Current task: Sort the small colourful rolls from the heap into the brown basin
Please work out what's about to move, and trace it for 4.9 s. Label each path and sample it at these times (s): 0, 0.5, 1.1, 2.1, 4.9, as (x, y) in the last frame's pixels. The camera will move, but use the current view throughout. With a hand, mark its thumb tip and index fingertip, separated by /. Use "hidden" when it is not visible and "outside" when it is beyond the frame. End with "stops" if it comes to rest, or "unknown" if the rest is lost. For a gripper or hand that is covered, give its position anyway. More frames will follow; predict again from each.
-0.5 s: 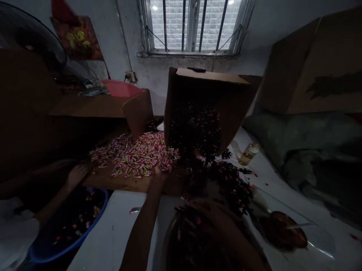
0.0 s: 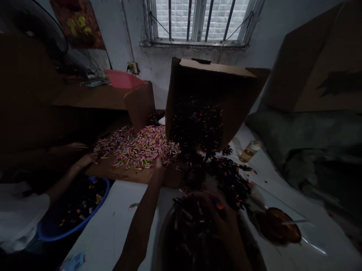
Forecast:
handful of colourful rolls: hidden hidden (201, 218) (198, 222) (166, 253)
bunch of black and orange plastic pieces: (218, 205) (214, 194) (248, 220) (251, 230) (259, 237)
right hand: (206, 199)/(201, 193) (205, 194)/(201, 192) (260, 197)/(257, 218) (266, 209)/(261, 234) (249, 228)/(247, 220)

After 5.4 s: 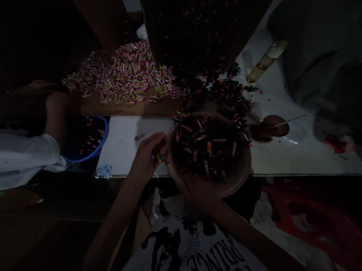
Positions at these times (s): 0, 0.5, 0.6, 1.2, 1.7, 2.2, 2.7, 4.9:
batch of colourful rolls with black ends: (206, 147) (206, 147) (207, 148) (205, 150) (204, 150) (202, 148) (203, 148) (217, 137)
handful of colourful rolls: (159, 156) (164, 160) (165, 161) (166, 164) (169, 163) (167, 161) (167, 161) hidden
left hand: (166, 133)/(167, 143) (171, 141)/(172, 150) (172, 141)/(172, 150) (172, 144)/(173, 151) (173, 144)/(175, 151) (172, 142)/(175, 151) (172, 142)/(174, 151) (182, 139)/(175, 142)
right hand: (179, 188)/(178, 179) (174, 186)/(180, 169) (174, 186)/(180, 168) (186, 174)/(184, 171) (184, 181)/(175, 176) (177, 186)/(179, 171) (183, 182)/(173, 175) (244, 158)/(236, 139)

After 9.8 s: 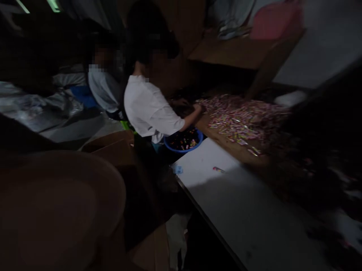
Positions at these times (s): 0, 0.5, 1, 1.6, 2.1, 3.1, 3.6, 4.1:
brown basin: hidden (257, 256) outside outside stops
handful of colourful rolls: hidden (180, 157) (240, 155) (307, 202) (328, 205) (328, 220) (318, 215) (314, 223)
handful of black plastic pieces: hidden hidden hidden (336, 207) (348, 222) outside outside outside

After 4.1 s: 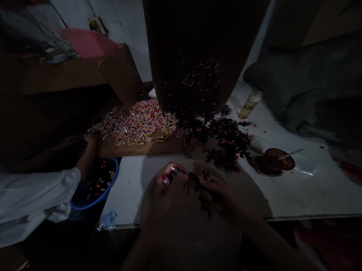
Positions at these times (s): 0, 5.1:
handful of colourful rolls: (170, 177) (180, 173)
left hand: (183, 171)/(181, 176) (192, 171)/(192, 171)

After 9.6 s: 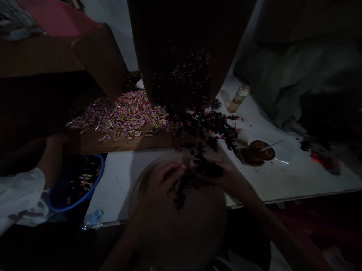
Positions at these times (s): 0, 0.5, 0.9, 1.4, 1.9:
left hand: (183, 169)/(186, 170) (183, 173)/(187, 170) (184, 175)/(188, 173) (183, 173)/(187, 169) (184, 181)/(187, 176)

